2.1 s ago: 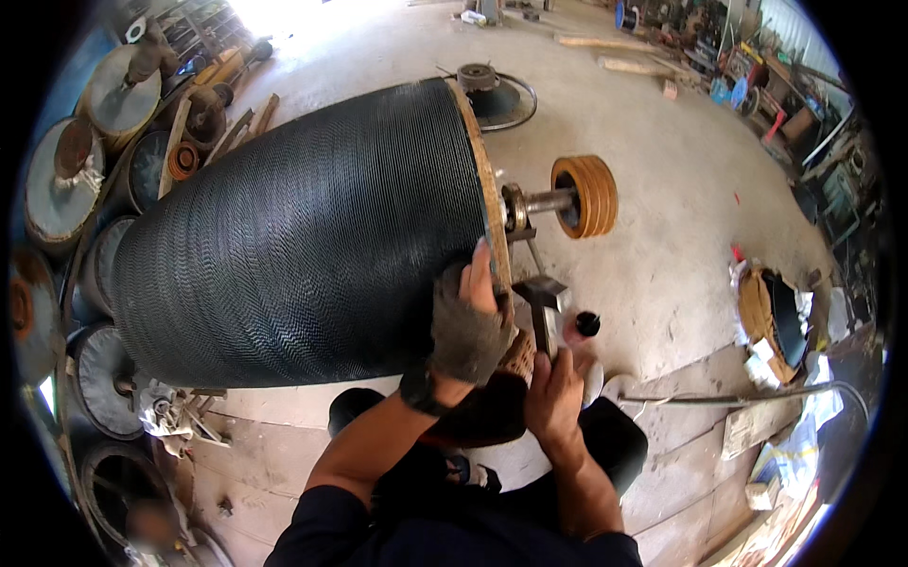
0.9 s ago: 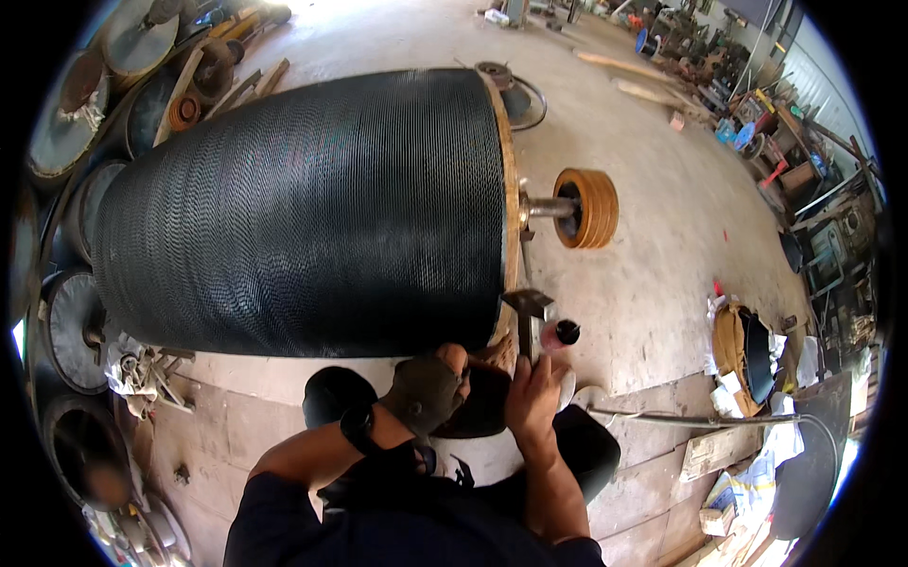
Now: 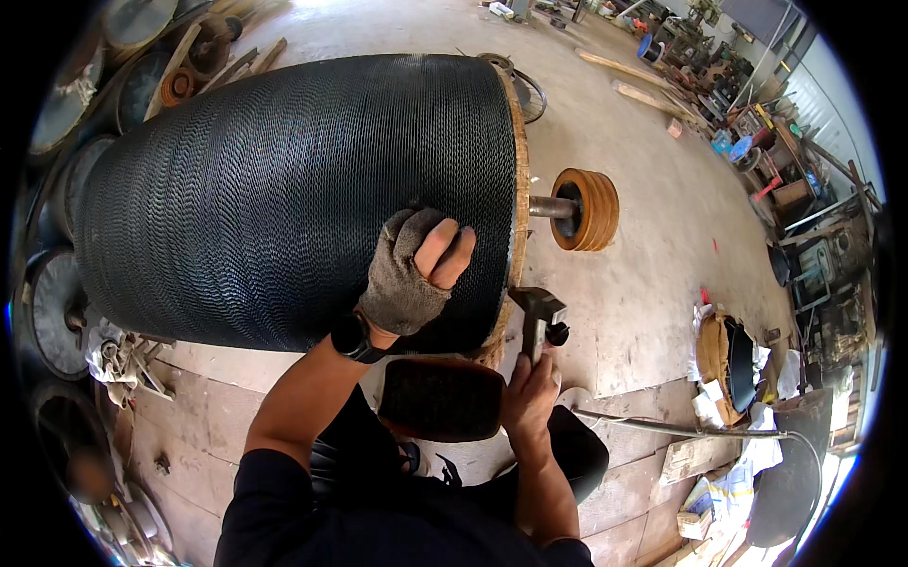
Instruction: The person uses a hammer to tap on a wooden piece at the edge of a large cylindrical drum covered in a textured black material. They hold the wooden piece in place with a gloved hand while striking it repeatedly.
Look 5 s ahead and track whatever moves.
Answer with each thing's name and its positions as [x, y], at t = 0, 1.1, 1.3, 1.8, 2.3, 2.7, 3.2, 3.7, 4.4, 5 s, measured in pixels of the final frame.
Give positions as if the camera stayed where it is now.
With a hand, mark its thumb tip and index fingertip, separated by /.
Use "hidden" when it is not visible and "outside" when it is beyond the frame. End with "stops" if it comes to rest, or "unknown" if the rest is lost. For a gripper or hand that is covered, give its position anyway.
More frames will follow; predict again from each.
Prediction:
metal hammer: [536, 318] [547, 314] [587, 372] [540, 324] [531, 320] [527, 304] [542, 312] [572, 332] [585, 360] [588, 360]
left hand: [451, 256]/[473, 237] [457, 232]/[470, 212] [450, 223]/[469, 203] [471, 241]/[489, 227] [492, 285]/[512, 255] [501, 281]/[518, 239] [506, 282]/[514, 233] [460, 414]/[459, 400] [464, 356]/[470, 340] [450, 262]/[467, 243]
right hand: [526, 364]/[530, 373] [527, 362]/[533, 361] [535, 369]/[541, 362] [526, 365]/[530, 371] [521, 362]/[524, 372] [516, 355]/[530, 347] [526, 353]/[539, 352] [536, 361]/[535, 362] [542, 374]/[535, 376] [548, 379]/[538, 381]

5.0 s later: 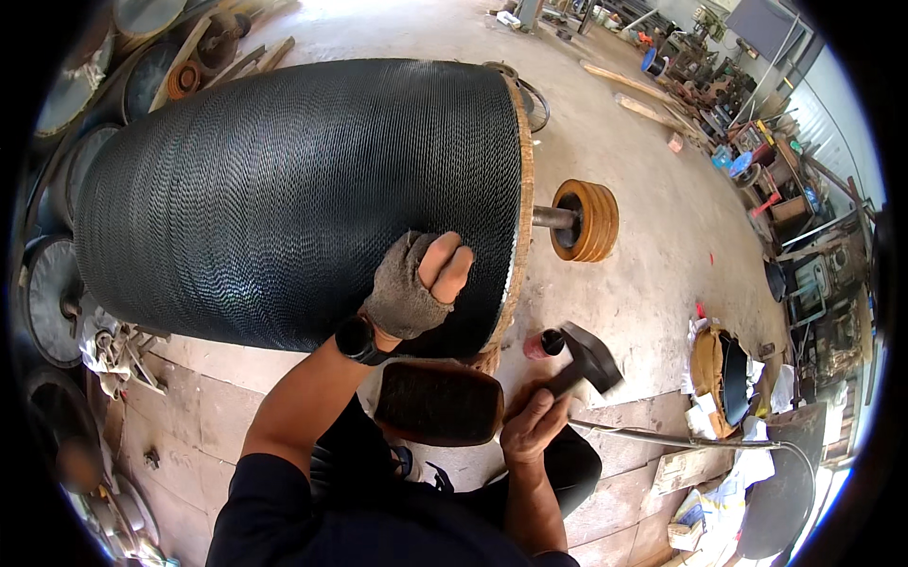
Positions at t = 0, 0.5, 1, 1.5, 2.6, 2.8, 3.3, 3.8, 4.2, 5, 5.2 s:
metal hammer: [582, 366] [564, 332] [627, 408] [539, 317] [539, 325] [549, 340] [530, 324] [532, 310] [543, 303] [568, 360] [553, 326]
small metal nail: hidden [460, 229] [463, 217] [459, 213] hidden hidden [499, 282] hidden hidden hidden hidden
left hand: [449, 266]/[466, 248] [458, 240]/[477, 220] [460, 232]/[478, 211] [460, 233]/[480, 209] [444, 220]/[470, 199] [435, 205]/[461, 178] [484, 291]/[510, 260] [507, 280]/[516, 227] [506, 286]/[506, 226] [447, 417]/[445, 410] [447, 415]/[444, 405]
right hand: [542, 384]/[532, 386] [538, 367]/[529, 370] [557, 374]/[546, 369] [528, 352]/[531, 354] [521, 363]/[530, 363] [525, 371]/[539, 369] [517, 371]/[530, 359] [517, 354]/[526, 352] [529, 354]/[537, 353] stops

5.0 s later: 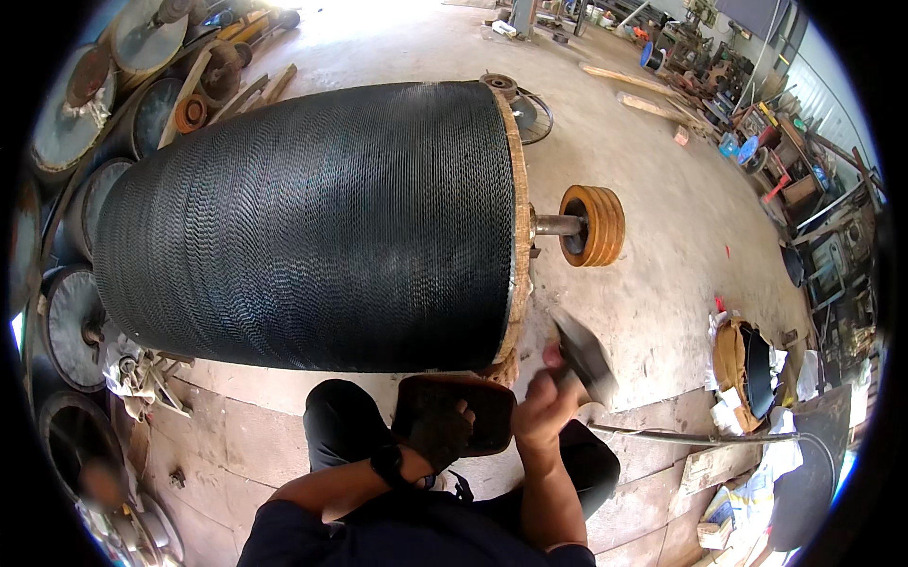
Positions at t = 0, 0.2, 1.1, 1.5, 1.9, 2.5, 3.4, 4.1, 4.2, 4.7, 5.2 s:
metal hammer: [579, 364] [563, 332] [545, 328] [565, 345] [568, 334] [546, 319] [534, 331] [541, 310] [555, 329] [545, 322] [605, 388]
small metal nail: hidden hidden [460, 263] [462, 239] [462, 228] [480, 252] [505, 284] hidden hidden hidden hidden
left hand: [465, 427]/[464, 420] [465, 424]/[462, 415] [441, 267]/[452, 249] [446, 260]/[455, 242] [445, 254]/[462, 232] [437, 235]/[453, 209] [492, 303]/[507, 263] [509, 294]/[512, 238] [508, 295]/[507, 238] [479, 418]/[478, 397] [472, 415]/[469, 408]
right hand: [544, 367]/[547, 360] [539, 366]/[545, 361] [533, 363]/[537, 363] [544, 378]/[544, 375] [542, 374]/[543, 375] [535, 357]/[540, 365] [518, 374]/[529, 366] [530, 364]/[542, 359] [533, 363]/[545, 360] [530, 366]/[538, 365] [545, 373]/[543, 378]

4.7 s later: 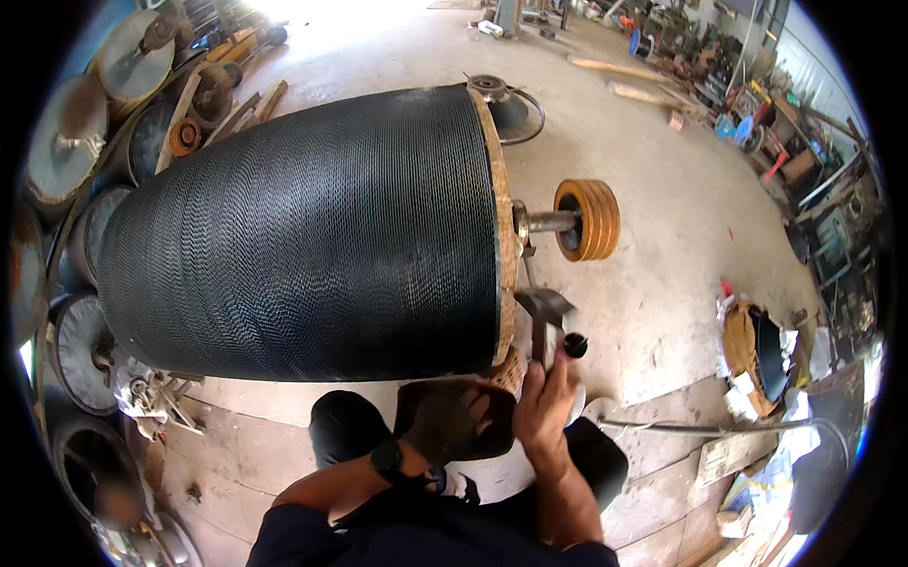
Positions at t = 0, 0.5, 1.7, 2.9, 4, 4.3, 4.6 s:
metal hammer: [545, 319] [609, 384] [539, 322] [539, 341] [562, 342] [544, 325] [542, 331]
left hand: [484, 419]/[482, 398] [478, 415]/[475, 408] [436, 275]/[453, 249] [486, 314]/[504, 280] [472, 430]/[473, 415] [479, 426]/[477, 420] [476, 425]/[470, 423]
right hand: [531, 365]/[540, 363] [546, 371]/[545, 376] [536, 366]/[541, 365] [527, 380]/[530, 387] [539, 378]/[540, 383] [539, 371]/[542, 363] [535, 378]/[537, 382]

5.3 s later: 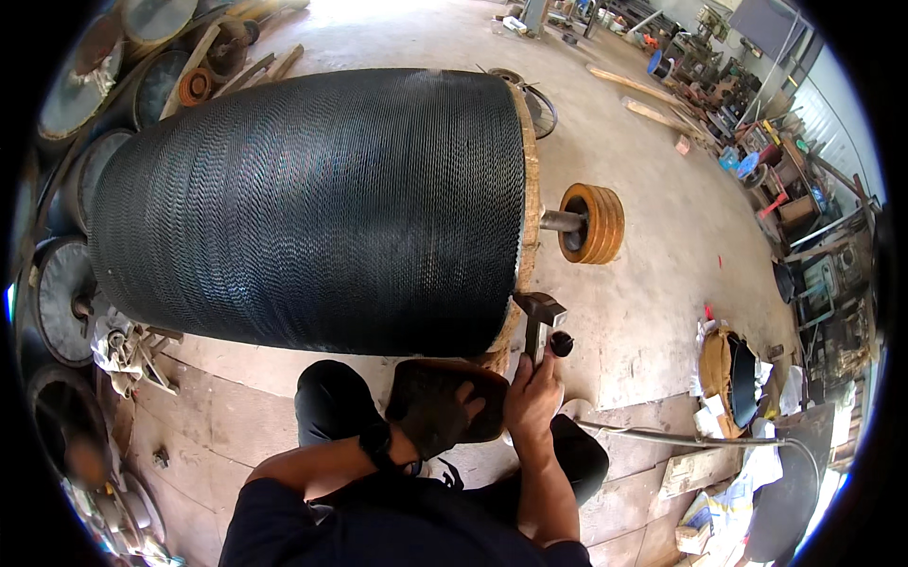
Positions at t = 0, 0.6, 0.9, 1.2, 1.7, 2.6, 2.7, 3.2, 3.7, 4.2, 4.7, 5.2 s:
metal hammer: [539, 320] [596, 387] [587, 371] [587, 368] [539, 337] [553, 317] [544, 296] [598, 357] [542, 302] [606, 354] [553, 306] [586, 340]
left hand: [466, 422]/[477, 405] [472, 276]/[486, 263] [469, 271]/[486, 256] [468, 254]/[485, 239] [485, 270]/[500, 260] [522, 285]/[525, 235] [518, 291]/[514, 234] [474, 418]/[475, 403] [470, 411]/[465, 404] [482, 407]/[481, 398] [485, 390]/[493, 374] [449, 250]/[474, 231]
right hand: [526, 359]/[532, 365] [543, 385]/[544, 382] [541, 376]/[541, 377] [551, 372]/[550, 360] [527, 373]/[530, 383] [530, 352]/[543, 352] [530, 349]/[541, 349] [549, 356]/[546, 357] [533, 347]/[538, 350] [555, 360]/[550, 367] [536, 344]/[541, 351] [546, 355]/[548, 348]

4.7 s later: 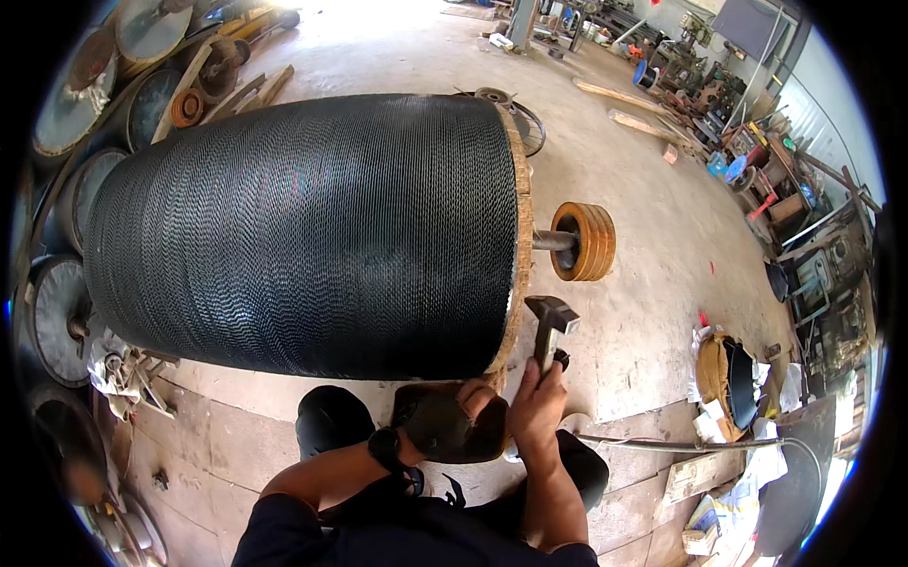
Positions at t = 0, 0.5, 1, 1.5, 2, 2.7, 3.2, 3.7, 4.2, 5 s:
metal hammer: [549, 327] [583, 360] [534, 354] [534, 343] [532, 331] [566, 366] [538, 330] [584, 374] [550, 335] [585, 373]
small metal nail: hidden hidden hidden hidden hidden hidden hidden [479, 320] [471, 267] [469, 262]
left hand: [484, 412]/[492, 396] [446, 278]/[471, 259] [463, 288]/[489, 266] [498, 317]/[519, 279] [508, 311]/[520, 263] [464, 436]/[460, 420] [465, 430]/[460, 422] [469, 343]/[474, 337] [464, 287]/[484, 267] [463, 279]/[486, 257]
right hand: [534, 365]/[539, 371] [544, 376]/[546, 369] [526, 395]/[527, 403] [526, 388]/[530, 394] [520, 381]/[534, 373] [530, 389]/[536, 390] [529, 381]/[533, 387] [539, 391]/[538, 394] [535, 379]/[537, 382] [548, 392]/[542, 392]

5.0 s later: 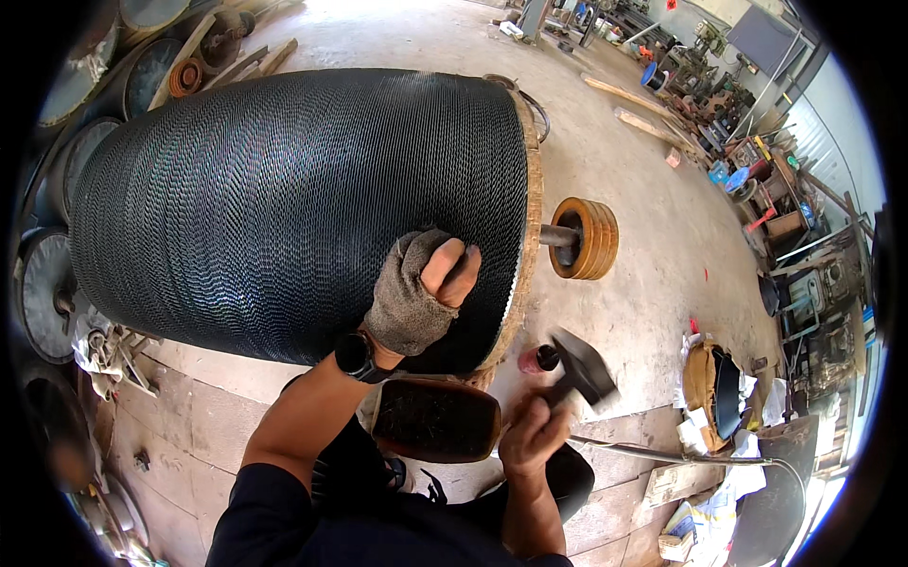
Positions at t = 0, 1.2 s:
metal hammer: [576, 376] [540, 355]
left hand: [455, 273]/[482, 251] [447, 245]/[475, 225]

